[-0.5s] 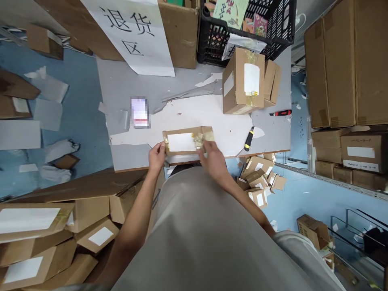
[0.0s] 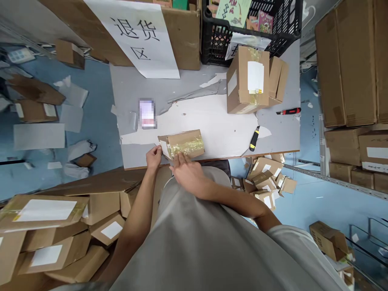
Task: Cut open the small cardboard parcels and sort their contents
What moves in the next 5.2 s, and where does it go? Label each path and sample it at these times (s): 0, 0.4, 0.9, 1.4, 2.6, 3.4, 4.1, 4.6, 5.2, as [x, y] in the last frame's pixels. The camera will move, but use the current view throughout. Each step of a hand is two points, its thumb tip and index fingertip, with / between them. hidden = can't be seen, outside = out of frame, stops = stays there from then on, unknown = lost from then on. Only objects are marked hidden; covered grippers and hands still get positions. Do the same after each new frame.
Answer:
small taped cardboard parcel: [182, 145] [202, 143] [207, 144] [209, 140] [213, 135] [217, 135] [209, 137] stops
yellow and black utility knife: [255, 139] [255, 139] [255, 139] [255, 139] [255, 139] [255, 137] [252, 139] [215, 133] [201, 139]
larger cardboard box with white label: [249, 80] [249, 80] [249, 80] [249, 80] [245, 82] [225, 81] stops
small plain cardboard box: [278, 81] [278, 81] [278, 81] [278, 81] [274, 81] [255, 80] stops
left hand: [163, 145]/[164, 147] [184, 142]/[183, 141] [189, 156]/[191, 151] [190, 140]/[189, 140] [245, 98]/[232, 94] [205, 120]/[190, 113] [200, 140]/[192, 128] [195, 142]/[195, 132] [195, 142]/[195, 132]
right hand: [163, 173]/[164, 159] [219, 144]/[220, 144] [224, 157]/[224, 155] [228, 141]/[228, 142] [272, 94]/[266, 93] [252, 133]/[258, 131] [249, 138]/[252, 136] [210, 132]/[212, 137] [200, 142]/[200, 138]

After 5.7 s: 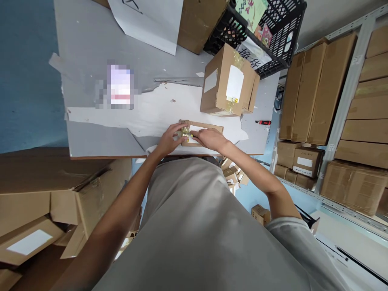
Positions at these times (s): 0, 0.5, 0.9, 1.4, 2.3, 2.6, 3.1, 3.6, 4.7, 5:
small taped cardboard parcel: [200, 133] [202, 134] [203, 133] [204, 133] [200, 131] [222, 132] [223, 137] stops
yellow and black utility knife: [196, 136] [221, 136] [231, 136] [237, 136] [233, 140] [254, 136] [245, 140] [222, 146] [218, 148] [218, 150]
left hand: [188, 138]/[187, 125] [188, 135]/[185, 124] [195, 128]/[185, 123] [196, 128]/[182, 124] unknown
right hand: [192, 138]/[191, 134] [221, 138]/[216, 136] [229, 137]/[224, 139] [229, 139]/[225, 137] [220, 133]/[218, 137] [239, 133]/[239, 134] [234, 139]/[236, 133] [218, 149]/[214, 137] [219, 161]/[214, 146] [217, 166]/[214, 147]

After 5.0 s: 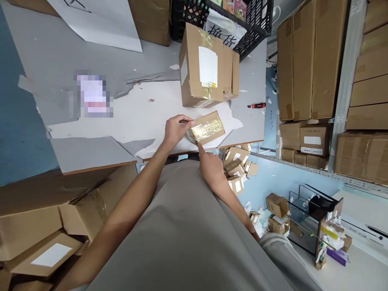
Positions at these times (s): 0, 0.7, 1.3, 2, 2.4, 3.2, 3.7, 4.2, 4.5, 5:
yellow and black utility knife: [197, 141] [197, 141] [196, 138] [198, 143] [197, 141] [230, 131] [226, 132] [225, 128] [223, 125] [225, 127]
left hand: [193, 122]/[192, 122] [195, 121]/[193, 122] [197, 121]/[193, 122] [197, 124]/[195, 125] [194, 122]/[193, 123] [195, 124]/[185, 118] [206, 124]/[190, 118] [207, 126]/[191, 121] [207, 126]/[191, 122] [208, 128]/[194, 123]
right hand: [204, 159]/[198, 140] [203, 157]/[199, 139] [201, 147]/[195, 131] [204, 152]/[199, 139] [206, 154]/[199, 138] [229, 135]/[230, 122] [227, 135]/[224, 124] [229, 134]/[225, 121] [229, 134]/[223, 121] [231, 137]/[226, 121]

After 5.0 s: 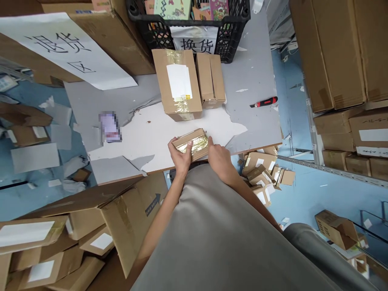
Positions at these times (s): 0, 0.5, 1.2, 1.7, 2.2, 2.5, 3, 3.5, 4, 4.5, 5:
small taped cardboard parcel: [191, 145] [191, 145] [191, 144] [187, 142] [190, 142] [207, 137] stops
yellow and black utility knife: [207, 138] [208, 137] [210, 144] [216, 132] [223, 140] [232, 133] [199, 141] [196, 141] [236, 126] [243, 131] [243, 132]
left hand: [189, 141]/[176, 138] [190, 141]/[176, 138] [189, 139]/[175, 136] [183, 138]/[171, 134] [172, 143]/[166, 135] [187, 139]/[185, 134] [193, 147]/[190, 140] stops
right hand: [214, 149]/[209, 131] [215, 149]/[209, 134] [219, 158]/[212, 144] [215, 135]/[212, 137] [216, 132]/[216, 137] [231, 135]/[229, 134] [201, 143]/[197, 140] [201, 142]/[195, 141] [229, 131]/[226, 133] [239, 134]/[232, 134] [240, 135]/[233, 135]

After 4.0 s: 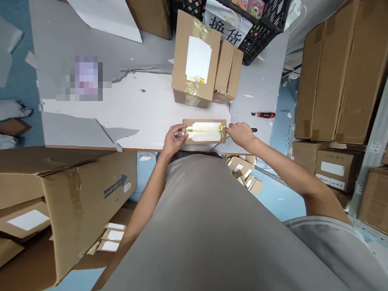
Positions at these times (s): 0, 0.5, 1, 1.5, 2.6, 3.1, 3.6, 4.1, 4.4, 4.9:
small taped cardboard parcel: [204, 132] [205, 134] [205, 133] [191, 135] [212, 132] [212, 132] [211, 135] stops
yellow and black utility knife: [238, 129] [247, 135] [247, 136] [234, 138] [240, 132] [205, 148] [205, 155] [205, 161] [243, 146] [252, 150]
left hand: [188, 134]/[187, 127] [189, 135]/[187, 127] [189, 134]/[187, 127] [168, 130]/[165, 125] [202, 124]/[197, 121] [204, 125]/[197, 122] [202, 127]/[196, 126] [197, 126]/[194, 124] [206, 133]/[193, 117] [210, 132]/[197, 119]
right hand: [231, 131]/[226, 132] [239, 136]/[230, 135] [238, 138]/[231, 136] [219, 132]/[220, 137] [229, 131]/[227, 125] [201, 144]/[201, 133] unknown

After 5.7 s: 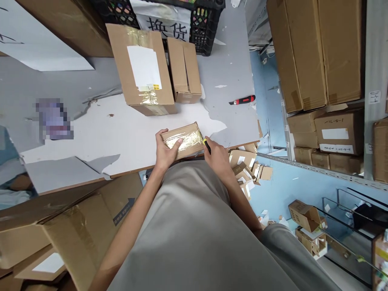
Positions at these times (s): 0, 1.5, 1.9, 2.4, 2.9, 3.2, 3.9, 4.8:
small taped cardboard parcel: [183, 141] [186, 140] [186, 138] [177, 145] [166, 148] [184, 138] [185, 136] [185, 140]
yellow and black utility knife: [206, 145] [203, 134] [205, 137] [221, 136] [209, 133] stops
left hand: [183, 139]/[167, 130] [186, 140]/[171, 133] [184, 138]/[169, 132] [170, 143]/[156, 134] [137, 146]/[136, 152] [159, 136]/[160, 137] [172, 150]/[164, 126] [169, 148]/[176, 137]
right hand: [207, 146]/[205, 137] [210, 144]/[207, 142] [211, 145]/[209, 141] [223, 137]/[226, 132] [188, 135]/[188, 140] [199, 137]/[203, 135] unknown

